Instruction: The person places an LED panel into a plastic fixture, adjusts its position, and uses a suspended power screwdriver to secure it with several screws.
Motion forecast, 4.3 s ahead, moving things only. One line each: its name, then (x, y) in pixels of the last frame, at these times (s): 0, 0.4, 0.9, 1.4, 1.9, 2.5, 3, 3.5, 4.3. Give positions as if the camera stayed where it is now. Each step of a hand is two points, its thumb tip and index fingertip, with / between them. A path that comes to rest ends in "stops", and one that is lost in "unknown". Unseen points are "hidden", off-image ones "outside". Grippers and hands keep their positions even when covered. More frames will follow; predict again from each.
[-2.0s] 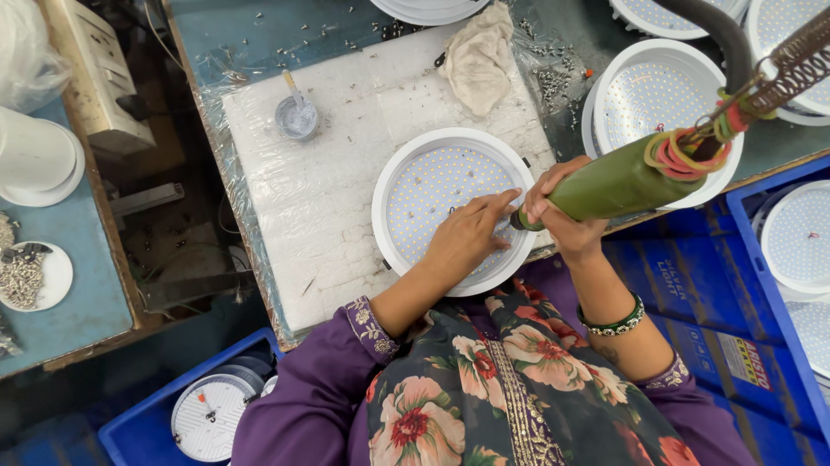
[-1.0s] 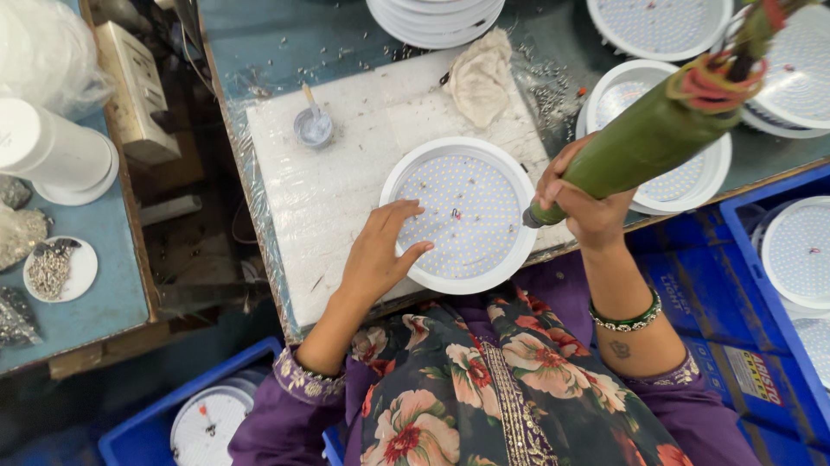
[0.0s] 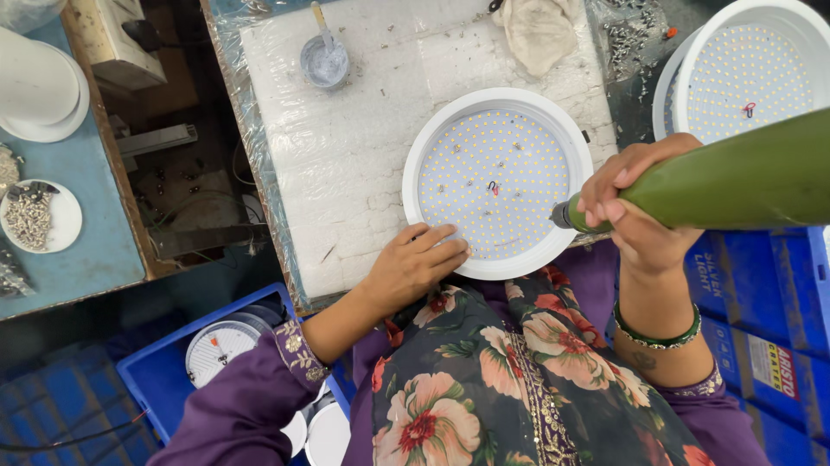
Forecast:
green power screwdriver: (720, 181) (724, 170) (819, 43) hidden hidden hidden outside outside outside
left hand: (446, 265)/(466, 251) (450, 267)/(466, 252) (463, 252)/(469, 224) (459, 243)/(471, 156) (469, 251)/(502, 159) (483, 246)/(503, 150) (441, 157)/(450, 142) (450, 139)/(451, 135) (467, 158)/(462, 152)
right hand: (605, 199)/(630, 182) (604, 187)/(631, 173) (676, 63)/(722, 36) (548, 185)/(595, 99) (512, 245)/(540, 167) (517, 242)/(541, 160) outside outside outside/(769, 125)

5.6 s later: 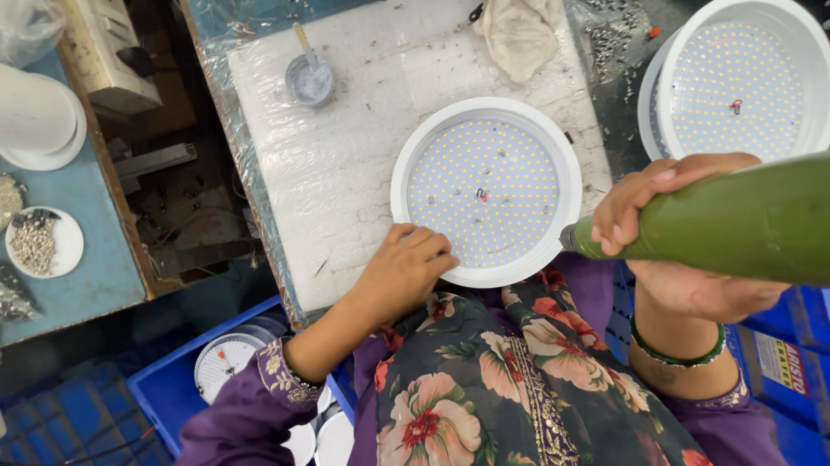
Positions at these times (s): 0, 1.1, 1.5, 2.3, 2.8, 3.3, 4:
green power screwdriver: (726, 223) (657, 196) (669, 209) (662, 252) (588, 249) (562, 252) (542, 251)
left hand: (441, 270)/(454, 261) (433, 221)/(427, 190) (485, 229)/(477, 188) (482, 242)/(483, 200) (469, 252)/(475, 210) (466, 253)/(473, 216) (454, 268)/(460, 232)
right hand: (789, 294)/(671, 185) (719, 258)/(595, 164) (731, 280)/(601, 172) (672, 316)/(569, 214) (614, 311)/(523, 222) (580, 298)/(505, 227) (571, 303)/(490, 228)

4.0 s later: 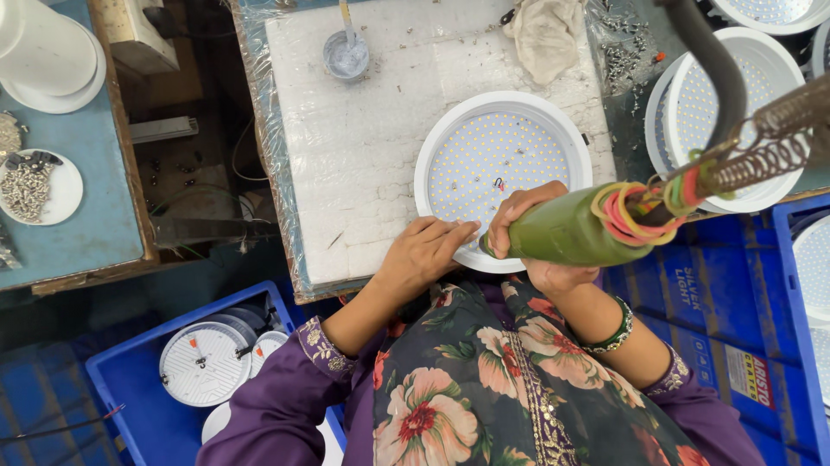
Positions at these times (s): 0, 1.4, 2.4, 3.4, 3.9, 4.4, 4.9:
green power screwdriver: (573, 230) (678, 134) (612, 145) (662, 99) (657, 111) (643, 121) (650, 90)
round white fixture with LED panel: (503, 183) (504, 189) (501, 185) (503, 187) (502, 184) (507, 184) (505, 202)
left hand: (462, 259)/(473, 224) (470, 258)/(479, 215) (473, 255)/(470, 200) (473, 256)/(470, 200) (473, 255)/(470, 200) (470, 253)/(472, 199) (469, 282)/(463, 208)
right hand: (602, 275)/(517, 213) (714, 185)/(600, 131) (629, 194)/(543, 134) (701, 139)/(595, 93) (678, 153)/(588, 103) (676, 156)/(578, 109) (729, 86)/(627, 76)

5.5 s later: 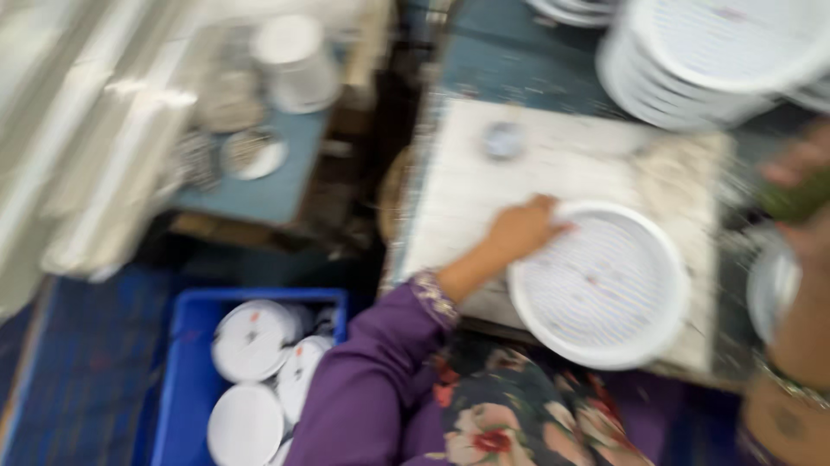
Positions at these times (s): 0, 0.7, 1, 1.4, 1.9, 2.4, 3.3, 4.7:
green power screwdriver: (801, 194) hidden hidden hidden (733, 113) (733, 113) hidden hidden
round white fixture with LED panel: (599, 283) (593, 261) (575, 269) (579, 270) (580, 267) (577, 270) (583, 266) (583, 264)
left hand: (571, 227)/(555, 203) (527, 233)/(505, 219) (546, 212)/(536, 211) (546, 230)/(541, 220) (544, 231)/(536, 220) (544, 229)/(535, 222) (540, 230)/(536, 219) (536, 238)/(534, 213)
right hand: outside/(807, 143) (658, 317)/(685, 289) (623, 294)/(635, 275) (620, 291)/(630, 276) (630, 284)/(634, 271) (622, 291)/(639, 272) (620, 285)/(637, 271) (614, 284)/(634, 270)

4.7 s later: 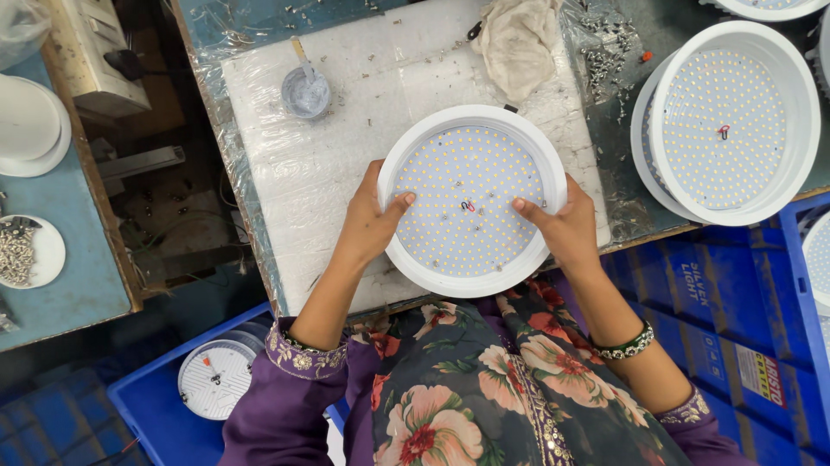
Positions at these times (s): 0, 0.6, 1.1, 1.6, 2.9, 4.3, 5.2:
green power screwdriver: hidden hidden hidden outside (666, 198) (669, 222) (594, 227)
left hand: (412, 195)/(400, 165) (420, 222)/(388, 156) (424, 261)/(430, 258) (436, 255)/(432, 249) (453, 225)/(452, 214) (492, 259)/(491, 250) (487, 250)/(495, 224)
right hand: (513, 203)/(530, 175) (508, 217)/(548, 174) unknown

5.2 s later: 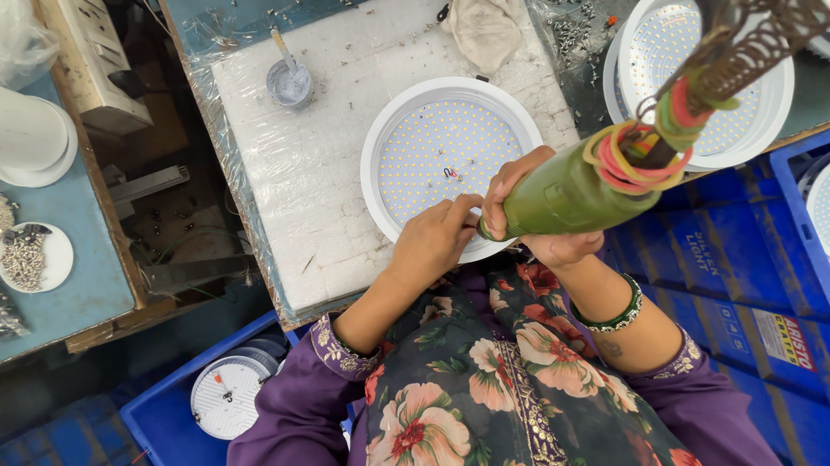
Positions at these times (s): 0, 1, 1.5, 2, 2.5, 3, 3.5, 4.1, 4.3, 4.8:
green power screwdriver: (571, 192) (557, 202) (525, 209) (549, 211) (556, 215) (576, 177) (690, 117) (757, 136) (738, 126) (608, 1)
left hand: (475, 230)/(479, 202) (470, 263)/(468, 195) (471, 268)/(466, 213) (472, 269)/(469, 198) (471, 268)/(469, 200) (475, 270)/(471, 209) (481, 257)/(485, 241) (496, 242)/(496, 238) (511, 233)/(509, 224) (434, 158)/(424, 129)
right hand: (608, 244)/(510, 188) (578, 251)/(496, 195) (550, 255)/(479, 204) (572, 258)/(493, 198) (570, 263)/(497, 203) (618, 219)/(513, 182) (749, 180)/(592, 134) outside/(641, 149) (809, 201)/(627, 145) (686, 75)/(514, 50)

